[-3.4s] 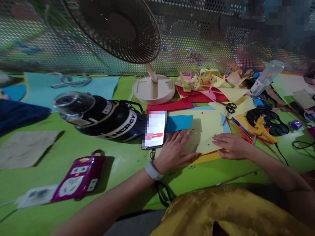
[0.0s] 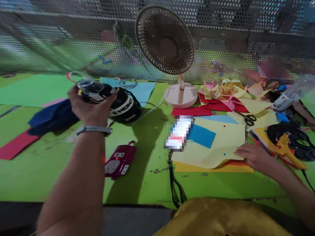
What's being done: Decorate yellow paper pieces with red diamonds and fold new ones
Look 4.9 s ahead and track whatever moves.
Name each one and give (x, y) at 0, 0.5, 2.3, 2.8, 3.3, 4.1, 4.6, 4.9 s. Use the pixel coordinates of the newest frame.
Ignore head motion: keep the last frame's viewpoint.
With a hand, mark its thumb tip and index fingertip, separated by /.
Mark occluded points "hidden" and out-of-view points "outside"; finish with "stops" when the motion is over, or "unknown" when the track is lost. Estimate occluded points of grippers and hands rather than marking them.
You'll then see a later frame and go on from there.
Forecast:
pale yellow paper sheet: (217, 146) (216, 146) hidden (222, 161) (218, 145) (205, 140) (217, 147) (219, 148)
smartphone with lanyard: (180, 132) (182, 129) (156, 132) stops
blue paper strip: (202, 136) (202, 136) (198, 127) (188, 123) stops
left hand: (116, 92)/(76, 82) (190, 137)/(183, 115) (198, 126)/(194, 116) (194, 178)/(209, 161) (174, 160)/(192, 152) (204, 159)/(198, 165) (199, 158)/(199, 160) (196, 162)/(205, 155)

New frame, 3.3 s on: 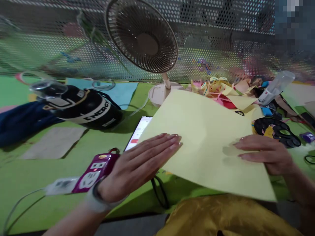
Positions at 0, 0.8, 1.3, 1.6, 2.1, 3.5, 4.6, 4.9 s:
pale yellow paper sheet: (207, 141) (195, 138) (208, 144) (210, 145) (211, 139) (204, 140) (198, 144) (199, 139)
left hand: (162, 162)/(180, 151) (196, 158)/(190, 165) (190, 157)/(191, 159) (188, 161)/(196, 153) (190, 147)/(188, 140) (195, 163)/(200, 145) (180, 131)/(188, 137) (181, 137)/(182, 138)
right hand: (253, 162)/(240, 161) (220, 145)/(219, 144) (228, 157)/(237, 161) (224, 172)/(232, 176) (238, 140)/(236, 123) (216, 162)/(213, 149) (225, 159)/(213, 153) (223, 152)/(225, 132)

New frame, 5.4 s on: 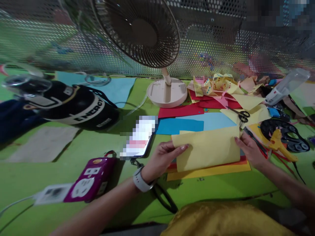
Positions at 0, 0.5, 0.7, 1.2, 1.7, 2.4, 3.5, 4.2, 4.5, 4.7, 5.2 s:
pale yellow paper sheet: (208, 149) (206, 144) (205, 147) (208, 150) (208, 150) (208, 149) (204, 151) (202, 148) (202, 148) (201, 147) (204, 147)
left hand: (188, 147)/(188, 147) (182, 139)/(182, 143) (183, 140)/(181, 146) (185, 140)/(183, 129) (185, 141)/(179, 141) (185, 139)/(178, 142) unknown
right hand: (235, 139)/(229, 135) (231, 131)/(231, 133) (228, 133)/(227, 134) (229, 134)/(230, 138) (230, 134)/(229, 136) (230, 133)/(231, 137) (227, 132)/(234, 140) (221, 129)/(224, 132) (221, 129)/(225, 132) (222, 128)/(227, 131) (222, 128)/(228, 131)

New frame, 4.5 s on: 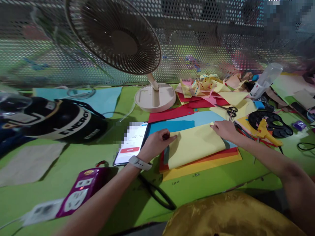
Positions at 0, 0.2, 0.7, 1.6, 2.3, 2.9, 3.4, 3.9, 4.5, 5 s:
pale yellow paper sheet: (195, 146) (194, 145) (197, 144) (200, 144) (200, 139) (197, 143) (196, 145) (196, 141) (198, 139) (193, 140)
left hand: (177, 136)/(166, 141) (175, 134)/(172, 131) (196, 135)/(192, 136) (206, 160)/(194, 140) (203, 154)/(194, 140) (199, 167)/(193, 137) (184, 168)/(180, 140) (199, 161)/(202, 151) (198, 154)/(205, 151) (185, 155)/(197, 150)
right hand: (212, 125)/(216, 128) (213, 125)/(218, 127) (213, 124)/(219, 127) (213, 124)/(219, 126) (199, 185)/(197, 157) (216, 188)/(207, 154) (226, 181)/(220, 151) (216, 154)/(211, 150) (212, 155)/(207, 152) (225, 148)/(218, 145)

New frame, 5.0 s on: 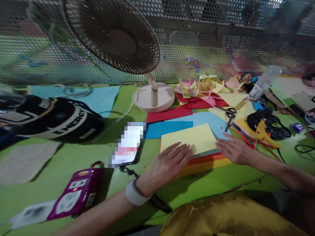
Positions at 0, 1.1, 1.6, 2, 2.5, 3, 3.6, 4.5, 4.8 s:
pale yellow paper sheet: (191, 141) (206, 135) (201, 139) (187, 126) (187, 130) (187, 130) (184, 130) stops
red and black utility knife: (242, 134) (242, 134) (242, 134) (240, 131) (248, 130) (240, 131) (228, 131) (228, 133) (225, 134)
left hand: (182, 156)/(195, 151) (170, 150)/(183, 144) (188, 152)/(206, 144) (172, 144)/(189, 134) (192, 160)/(194, 139) stops
right hand: (223, 150)/(216, 147) (226, 145)/(220, 141) (220, 155)/(215, 146) (241, 135)/(239, 128) (252, 137)/(250, 130) (244, 139)/(242, 132) (231, 137)/(226, 130) (232, 138)/(226, 131) (231, 139)/(224, 133)

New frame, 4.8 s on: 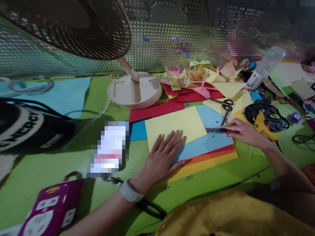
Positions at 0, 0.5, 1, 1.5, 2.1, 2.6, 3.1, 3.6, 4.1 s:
red and black utility knife: (222, 130) (219, 131) (219, 132) (218, 133) (215, 136) (211, 136) (206, 139) (203, 141) (207, 136)
right hand: (228, 135)/(221, 128) (224, 134)/(218, 127) (225, 135)/(218, 129) (223, 136)/(216, 130) (220, 138)/(214, 132) (217, 139)/(211, 133) (214, 141)/(207, 136) (211, 142)/(204, 138) (214, 138)/(206, 133)

